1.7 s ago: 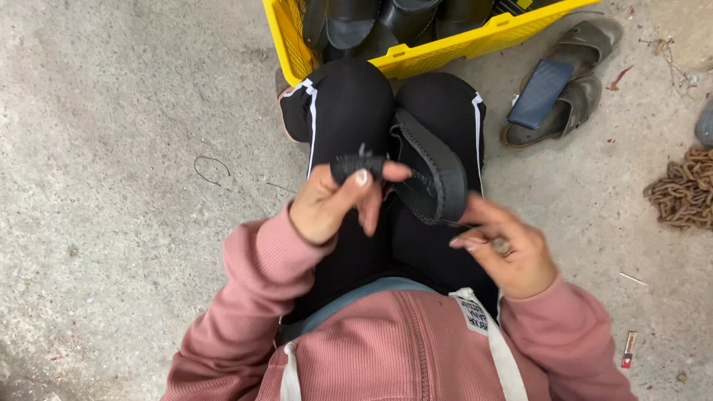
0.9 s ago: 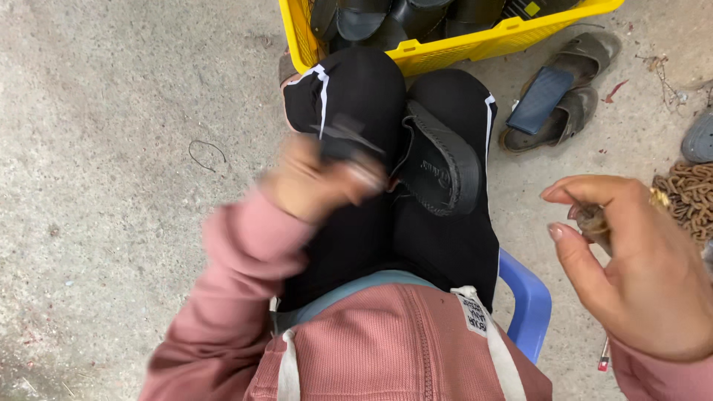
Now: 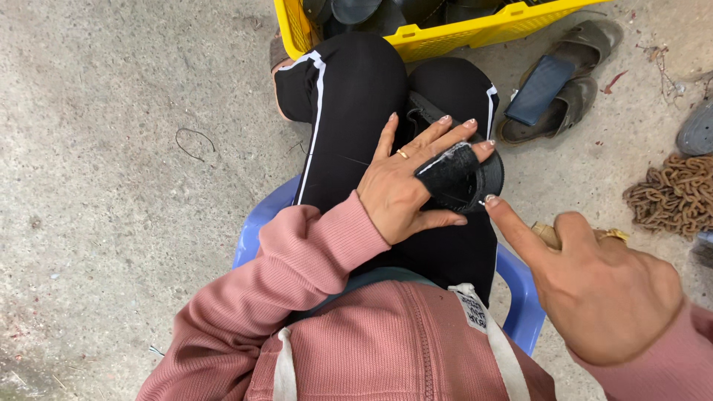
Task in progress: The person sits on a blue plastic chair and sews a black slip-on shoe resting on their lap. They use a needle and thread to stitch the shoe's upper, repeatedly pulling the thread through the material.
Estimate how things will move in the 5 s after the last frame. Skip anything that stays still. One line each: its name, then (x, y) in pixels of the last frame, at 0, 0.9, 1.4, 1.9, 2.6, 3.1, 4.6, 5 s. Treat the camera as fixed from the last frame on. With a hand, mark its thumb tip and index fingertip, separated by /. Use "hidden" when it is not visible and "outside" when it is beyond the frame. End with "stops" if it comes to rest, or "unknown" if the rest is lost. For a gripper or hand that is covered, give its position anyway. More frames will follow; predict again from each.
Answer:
wooden-handled sewing awl: (539, 232) (505, 223) (594, 259) (587, 258) (521, 239) (545, 255) outside (462, 151)
black sewing thread: hidden (441, 199) (516, 226) (442, 184) (516, 204) (505, 223) hidden (377, 198)
left hand: (468, 223)/(483, 149) (431, 233)/(438, 222) (466, 211)/(496, 184) (382, 114)/(373, 56) (491, 173)/(513, 165) (471, 249)/(499, 227) (396, 186)/(360, 181) (239, 127)/(225, 116)
right hand: (546, 238)/(497, 203) (490, 226)/(493, 189) (581, 275)/(544, 216) (529, 263)/(552, 254) (536, 208)/(521, 209) (511, 247)/(507, 239) outside (428, 168)/(437, 124)

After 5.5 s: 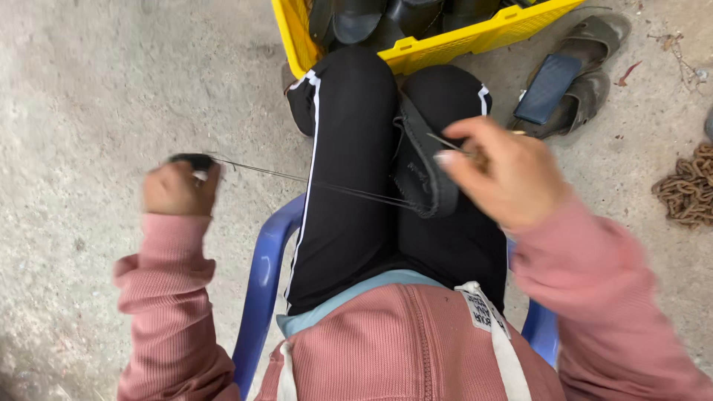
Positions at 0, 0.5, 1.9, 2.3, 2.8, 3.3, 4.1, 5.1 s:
black slip-on shoe: (426, 162) (427, 160) (421, 154) (423, 152) (419, 149) stops
wooden-handled sewing awl: (474, 154) (497, 231) (475, 214) (543, 236) (555, 249) (472, 261) (500, 228) (491, 206)
black sewing thread: (317, 184) (333, 180) (314, 187) (461, 211) (383, 160) (367, 146) hidden (331, 169)
left hand: (230, 165)/(219, 164) (440, 229)/(432, 162) (416, 203)/(425, 173) (427, 212)/(451, 184) (340, 121)/(327, 109) (421, 243)/(434, 215) (384, 174)/(408, 162) (210, 119)/(204, 115)
right hand: (449, 163)/(454, 138) (489, 246)/(464, 214) (467, 216)/(451, 192) (547, 247)/(497, 215) (520, 253)/(522, 254) (473, 256)/(432, 230) (481, 220)/(478, 207) (492, 221)/(471, 184)

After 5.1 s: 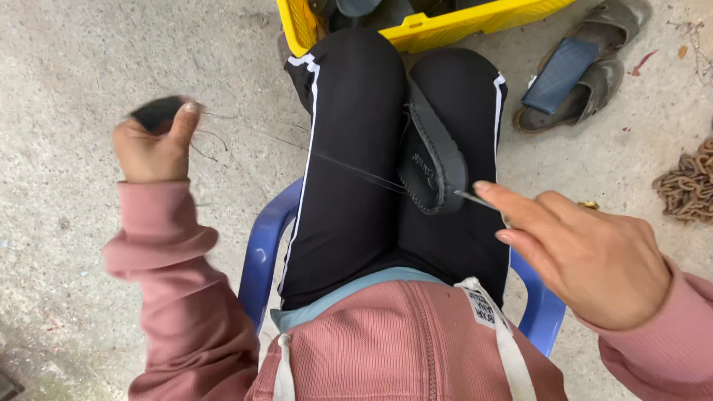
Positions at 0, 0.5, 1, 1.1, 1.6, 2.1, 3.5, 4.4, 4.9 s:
black slip-on shoe: (432, 154) (440, 150) (447, 152) (445, 164) (441, 165) (440, 160) (431, 165) stops
wooden-handled sewing awl: (508, 218) (510, 222) (487, 204) (487, 221) (486, 230) (555, 258) (666, 196) (594, 230) (506, 232)
black sewing thread: (334, 163) (319, 164) (319, 164) (333, 170) (405, 200) (479, 231) (476, 232) (498, 233) (290, 126)
left hand: (202, 105)/(195, 99) (446, 225)/(442, 149) (457, 220)/(456, 150) (452, 228)/(454, 161) (421, 231)/(431, 223) (438, 229)/(464, 201) (360, 269)/(370, 271) (415, 223)/(398, 213) (397, 217)/(362, 201)
right hand: (507, 233)/(488, 193) (505, 230)/(475, 199) (474, 219)/(488, 209) (474, 227)/(485, 214) (474, 229)/(483, 222) (550, 274)/(509, 231) (610, 194)/(616, 178) (553, 222)/(563, 199) (500, 246)/(470, 209)

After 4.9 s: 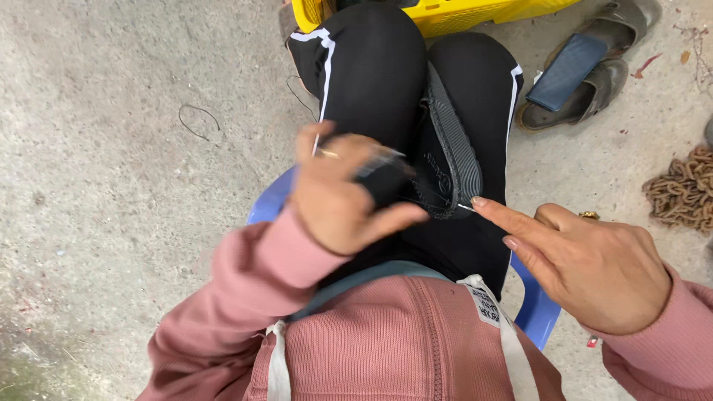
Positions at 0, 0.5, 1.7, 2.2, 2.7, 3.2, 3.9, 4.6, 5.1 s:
wooden-handled sewing awl: (521, 226) (534, 222) (504, 215) (582, 250) (576, 251) (521, 300) (539, 249) (515, 243) hidden
black sewing thread: (303, 100) (432, 200) (357, 154) (506, 220) (418, 167) (398, 143) (445, 217) (415, 208) (357, 188)
left hand: (413, 205)/(374, 187) (461, 229)/(406, 189) (438, 218)/(448, 201) (459, 214)/(483, 190) (370, 110)/(359, 77) (461, 275)/(480, 249) (395, 243)/(349, 236) (372, 255)/(320, 247) (364, 256)/(384, 252)
right hand: (514, 239)/(485, 200) (517, 236)/(491, 199) (487, 220)/(491, 195) (574, 261)/(537, 212) (522, 269)/(541, 238) (501, 275)/(474, 229) (535, 201)/(539, 216) (479, 216)/(464, 248) unknown

